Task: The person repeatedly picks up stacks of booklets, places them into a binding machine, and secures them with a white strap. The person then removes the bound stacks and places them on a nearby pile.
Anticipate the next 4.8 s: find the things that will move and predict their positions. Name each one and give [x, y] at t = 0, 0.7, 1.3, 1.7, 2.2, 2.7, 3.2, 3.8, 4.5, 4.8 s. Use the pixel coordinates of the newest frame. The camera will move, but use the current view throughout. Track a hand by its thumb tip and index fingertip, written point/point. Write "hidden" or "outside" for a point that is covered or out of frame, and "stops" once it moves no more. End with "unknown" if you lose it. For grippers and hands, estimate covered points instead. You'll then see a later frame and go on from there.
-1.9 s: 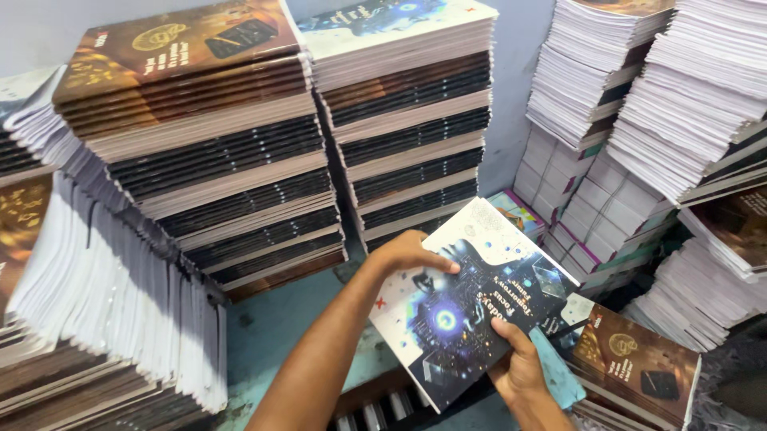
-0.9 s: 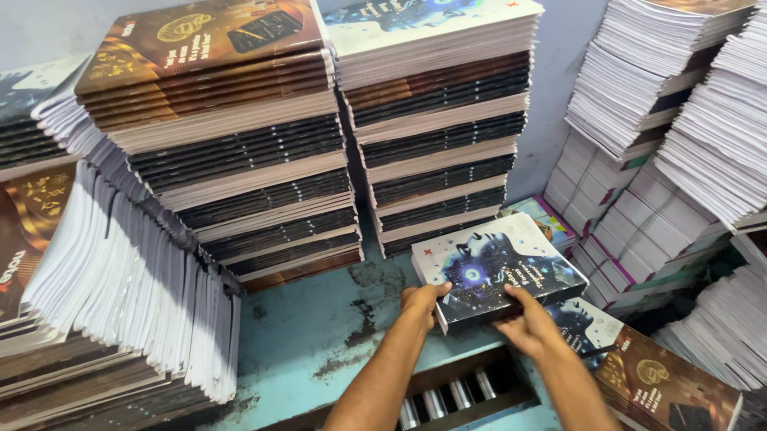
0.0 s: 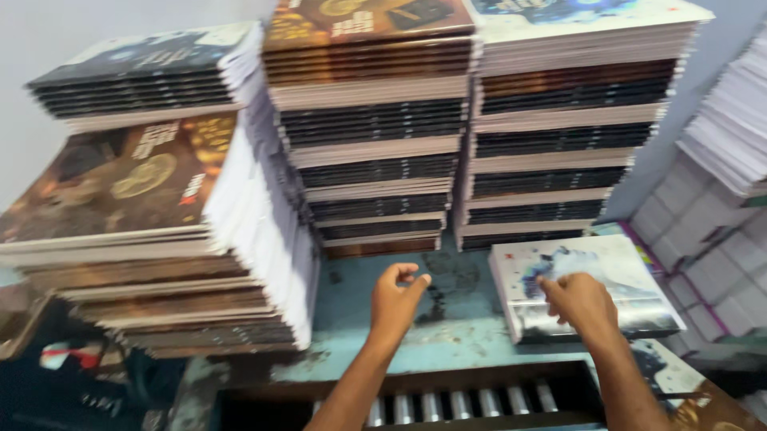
bundle of brown notebooks: [132, 186] [132, 186] [143, 191] [145, 194] [166, 215] [197, 222] [305, 217] [440, 317] [477, 377] [487, 383]
left hand: [427, 279]/[416, 269] [271, 282]/[263, 263] [135, 281]/[106, 265] [133, 282]/[78, 232] [118, 294]/[97, 251] [77, 283]/[81, 242] [236, 285]/[242, 248] [431, 351]/[435, 335] [473, 399]/[472, 375] [486, 407]/[480, 378]
right hand: [540, 280]/[552, 310] [297, 263]/[313, 257] [189, 267]/[141, 218] [167, 275]/[128, 237] [192, 310]/[135, 247] [273, 272]/[231, 235] [429, 269]/[380, 231] [541, 365]/[529, 320] [564, 404]/[550, 367] [580, 409]/[561, 366]

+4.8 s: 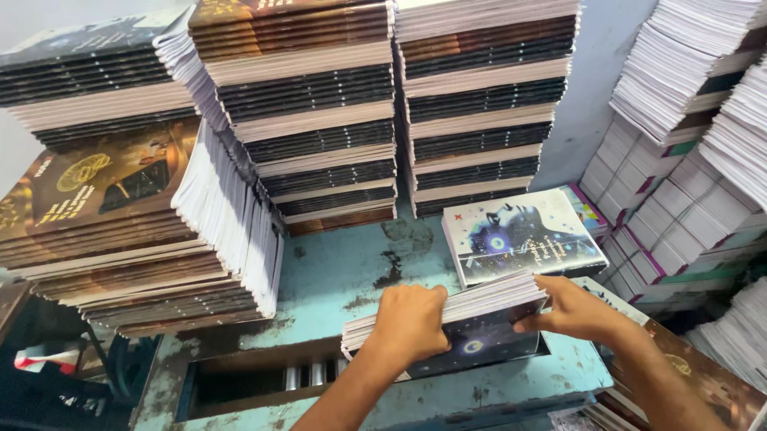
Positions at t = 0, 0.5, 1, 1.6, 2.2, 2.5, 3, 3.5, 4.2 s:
bundle of brown notebooks: [449, 326] [443, 320] [448, 330] [448, 334] [393, 340] [382, 350] [374, 347] [370, 344] [372, 341]
left hand: [437, 332]/[432, 309] [430, 330]/[430, 312] [437, 345]/[435, 313] [436, 345]/[437, 334] [380, 352]/[382, 341] [366, 354]/[369, 343] [363, 351]/[365, 340] stops
right hand: [520, 330]/[506, 297] [503, 327]/[496, 300] [501, 344]/[493, 318] [512, 342]/[495, 317] [460, 344]/[447, 319] [446, 350]/[433, 326] [477, 373]/[484, 357] outside outside

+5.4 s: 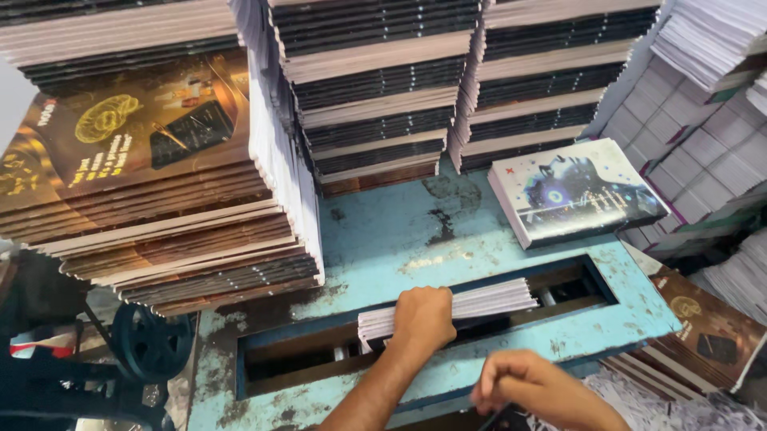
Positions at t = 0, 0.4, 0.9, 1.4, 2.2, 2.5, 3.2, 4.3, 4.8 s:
left hand: [442, 324]/[442, 314] [446, 324]/[443, 306] [454, 323]/[444, 301] [446, 319]/[443, 303] [448, 320]/[444, 304] [448, 320]/[444, 304] [446, 316]/[447, 297] [451, 334]/[430, 308] [454, 336]/[428, 315]
right hand: [495, 389]/[493, 394] [474, 336]/[458, 278] [462, 324]/[463, 295] [470, 324]/[468, 295] [467, 323]/[467, 297] [467, 323]/[469, 297] [467, 326]/[471, 299] stops

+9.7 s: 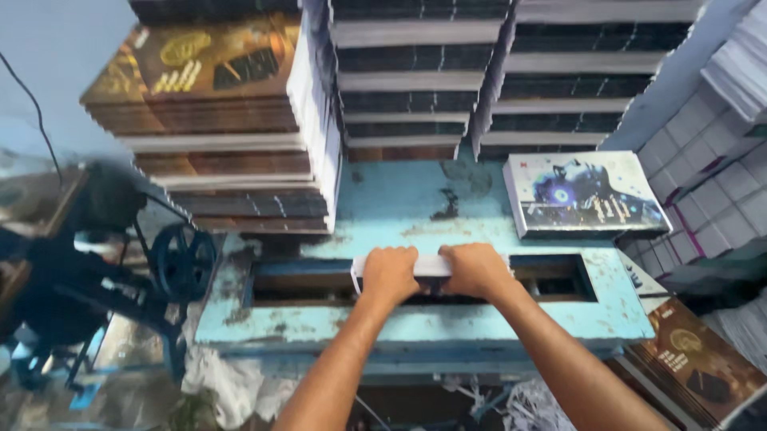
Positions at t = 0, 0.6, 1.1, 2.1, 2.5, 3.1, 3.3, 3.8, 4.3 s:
bundle of brown notebooks: [431, 271] [426, 262] [424, 261] [462, 266] [474, 261] [486, 260] [492, 262] [553, 243] [641, 169]
left hand: [426, 284]/[410, 260] [426, 284]/[409, 258] [426, 284]/[408, 257] [447, 241]/[465, 265] [438, 230]/[448, 246] [463, 243]/[436, 240] [481, 248]/[459, 245] [454, 214]/[463, 230] [429, 243]/[432, 258]
right hand: [444, 283]/[444, 256] [442, 280]/[440, 255] [443, 279]/[441, 255] [517, 275]/[476, 248] [518, 255]/[583, 203] [515, 286]/[508, 271] [526, 291]/[512, 278] [582, 283]/[570, 269] [652, 196]/[636, 183]

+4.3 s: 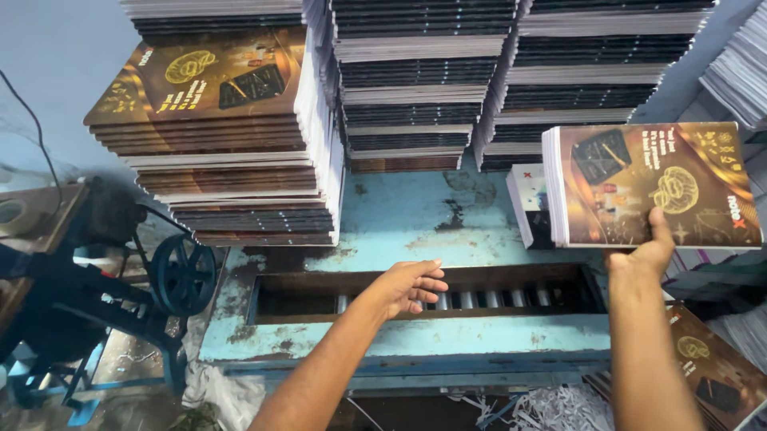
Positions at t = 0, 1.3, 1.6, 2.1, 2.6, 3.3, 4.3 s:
bundle of brown notebooks: [650, 186] [605, 191] [585, 187] stops
bundle of brown notebooks: [201, 84] [201, 84] [201, 84] [201, 84] [198, 81] [229, 93] [424, 239]
left hand: [437, 262]/[440, 276] [390, 270]/[399, 284] [285, 242]/[296, 249] [156, 204]/[137, 186] [130, 180]/[114, 139] [139, 189]/[150, 172] [349, 284]/[343, 261]
right hand: [660, 209]/[643, 196] [625, 207]/[600, 219] [602, 210]/[608, 241] [395, 190]/[400, 206] [300, 91]/[310, 102] [315, 63]/[316, 75] [485, 260]/[477, 235]

